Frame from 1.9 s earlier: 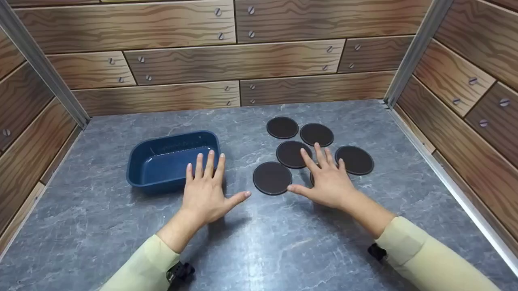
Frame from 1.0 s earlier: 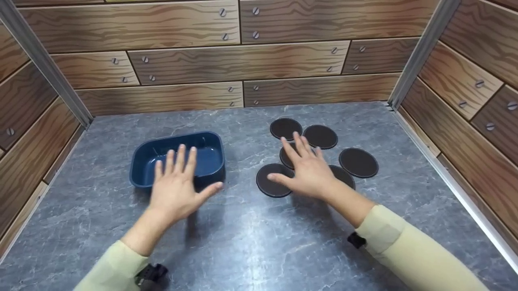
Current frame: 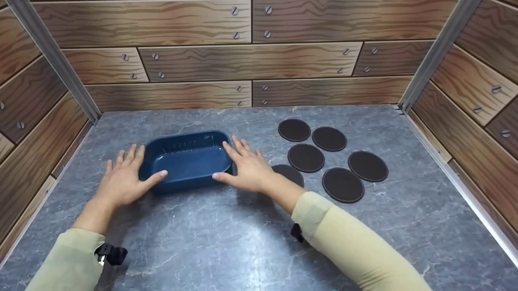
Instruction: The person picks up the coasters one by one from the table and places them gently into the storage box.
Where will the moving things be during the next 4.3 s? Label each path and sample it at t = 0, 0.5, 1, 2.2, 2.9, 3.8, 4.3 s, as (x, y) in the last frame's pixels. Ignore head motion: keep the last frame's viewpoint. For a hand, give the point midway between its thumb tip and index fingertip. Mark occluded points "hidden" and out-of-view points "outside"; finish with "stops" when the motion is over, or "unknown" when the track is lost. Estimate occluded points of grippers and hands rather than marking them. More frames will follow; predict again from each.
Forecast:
blue plastic storage box: (186, 161) (187, 161) (197, 168) (215, 186) (221, 192) stops
left hand: (165, 162) (167, 166) (175, 173) unknown
right hand: (228, 161) (230, 163) (241, 171) (263, 195) (269, 199) unknown

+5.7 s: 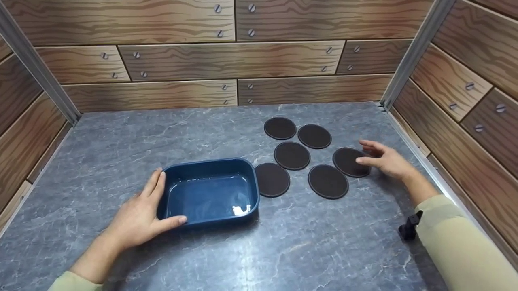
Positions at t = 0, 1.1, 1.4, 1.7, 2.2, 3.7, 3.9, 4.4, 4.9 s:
round dark brown coaster: (352, 162) (352, 162) (352, 162) (353, 161) (355, 156) (231, 168) (221, 177) (212, 190) (209, 195)
right hand: (363, 155) (359, 163) (357, 164) (358, 163) (361, 158) (244, 168) (233, 175) (223, 188) (221, 194)

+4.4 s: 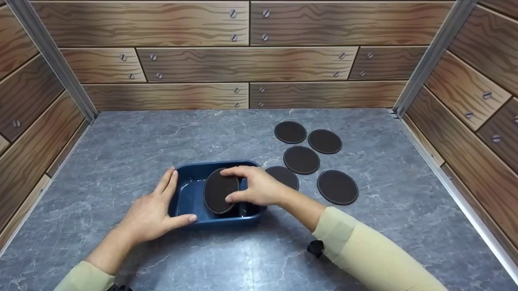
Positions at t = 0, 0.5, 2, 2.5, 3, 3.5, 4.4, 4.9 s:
round dark brown coaster: (222, 191) (218, 196) (216, 201) stops
right hand: (232, 189) (230, 195) (290, 154) (332, 158) (343, 170) (342, 177) (341, 183) (341, 184)

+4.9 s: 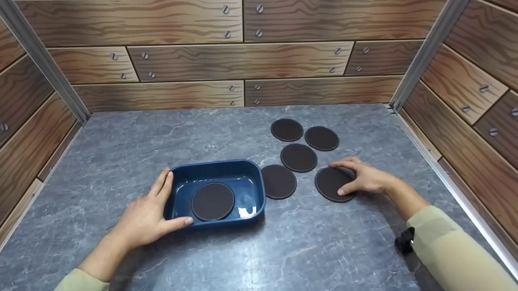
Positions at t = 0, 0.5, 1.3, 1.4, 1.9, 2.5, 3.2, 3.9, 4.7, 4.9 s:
round dark brown coaster: (335, 184) (336, 183) (336, 182) (336, 182) (337, 182) (326, 168) (269, 162) (229, 180) (220, 191) (220, 193)
right hand: (339, 181) (338, 182) (339, 180) (340, 180) (343, 181) (336, 167) (283, 162) (241, 178) (231, 189) (231, 192)

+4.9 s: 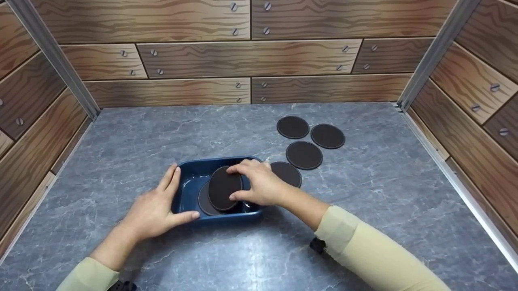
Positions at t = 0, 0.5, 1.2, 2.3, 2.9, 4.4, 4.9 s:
round dark brown coaster: (226, 188) (220, 196) stops
round dark brown coaster: (284, 176) (284, 176) (284, 176) (284, 176) (283, 178) (298, 185) (301, 185)
right hand: (237, 188) (237, 191) (276, 154) (287, 176) (288, 177) (304, 187) (308, 182)

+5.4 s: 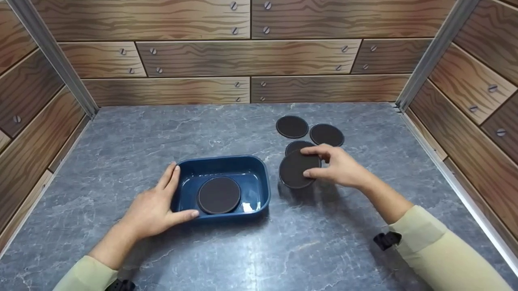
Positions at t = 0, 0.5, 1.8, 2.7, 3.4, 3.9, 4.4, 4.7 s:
round dark brown coaster: (299, 169) (272, 159) (224, 187) (219, 193) stops
right hand: (308, 167) (284, 158) (235, 186) (264, 152) (336, 124) (336, 132) (336, 135) (334, 136)

